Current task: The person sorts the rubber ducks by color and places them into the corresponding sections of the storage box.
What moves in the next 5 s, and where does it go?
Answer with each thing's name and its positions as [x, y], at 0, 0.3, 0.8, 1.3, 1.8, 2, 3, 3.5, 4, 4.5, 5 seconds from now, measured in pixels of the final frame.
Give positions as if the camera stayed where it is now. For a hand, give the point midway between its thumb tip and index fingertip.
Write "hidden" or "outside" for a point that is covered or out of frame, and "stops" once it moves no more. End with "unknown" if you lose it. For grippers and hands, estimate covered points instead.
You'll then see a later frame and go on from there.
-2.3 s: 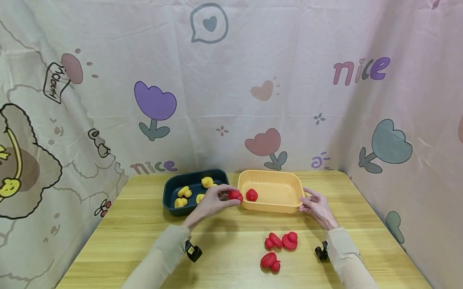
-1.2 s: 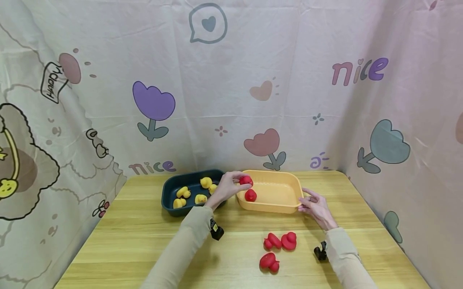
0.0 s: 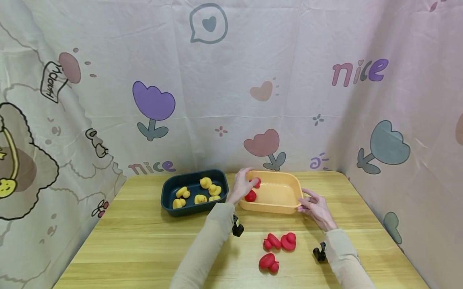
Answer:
red rubber duck: [268, 262] [268, 262] [268, 262] [268, 262] [268, 262] [268, 262] [268, 262] [269, 263] [269, 262] [269, 257] [267, 241]
left hand: [253, 175] [250, 179] [257, 192] [261, 209] [264, 227] [265, 236] [268, 263] [268, 266] [268, 267] [268, 261] [263, 245]

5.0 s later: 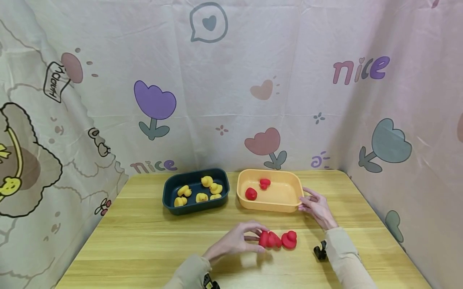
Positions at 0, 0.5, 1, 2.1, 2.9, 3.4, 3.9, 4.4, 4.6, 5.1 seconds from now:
red rubber duck: [267, 239] [262, 221] [258, 208] [261, 192] [263, 191] [275, 198] stops
left hand: [263, 243] [259, 224] [254, 211] [259, 195] [261, 193] [261, 191] [262, 194] [260, 199] [260, 201] [261, 209]

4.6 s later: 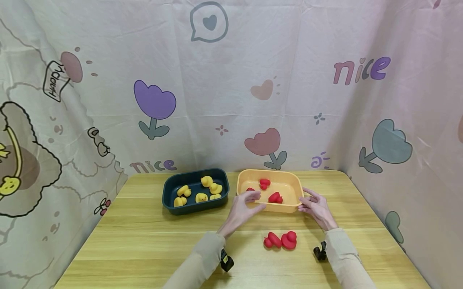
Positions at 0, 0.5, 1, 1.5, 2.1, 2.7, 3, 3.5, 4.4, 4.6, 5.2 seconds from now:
red rubber duck: [273, 241] [273, 241] [273, 241] [273, 241] [273, 241] [273, 239] [273, 239] [273, 239] [268, 224] [266, 218] [264, 205]
left hand: [260, 201] [261, 210] [265, 222] [270, 231] [274, 239] [274, 243] [274, 243] [274, 244] [269, 227] [267, 221] [263, 206]

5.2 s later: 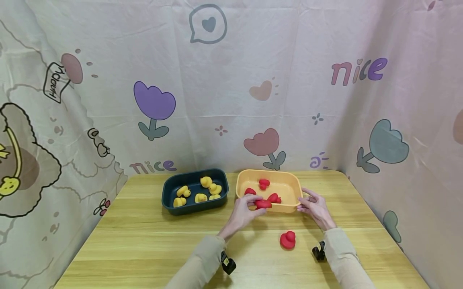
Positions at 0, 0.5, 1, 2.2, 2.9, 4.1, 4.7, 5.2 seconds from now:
red rubber duck: [263, 205] [260, 197] [260, 191] [262, 198] stops
left hand: [262, 206] [259, 197] [259, 192] [259, 189] [260, 199] [273, 221] [287, 234] [291, 239]

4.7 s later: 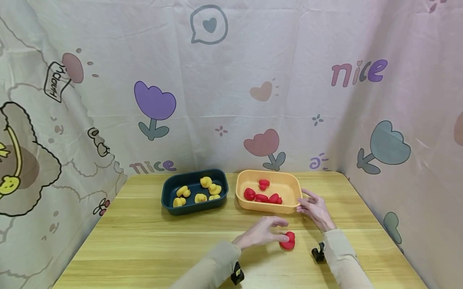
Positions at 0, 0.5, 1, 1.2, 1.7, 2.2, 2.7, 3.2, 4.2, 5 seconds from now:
red rubber duck: [287, 241] [287, 241] [288, 241] [288, 241] [287, 239] [285, 231] [281, 218] [281, 206] [280, 190] [279, 187]
left hand: [286, 234] [290, 240] [291, 242] [291, 243] [290, 240] [287, 230] [283, 216] [280, 203] [279, 187] [268, 185]

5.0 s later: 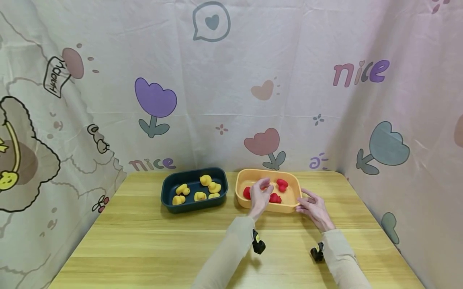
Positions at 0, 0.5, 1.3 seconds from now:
left hand: [268, 184] [270, 187] [248, 193]

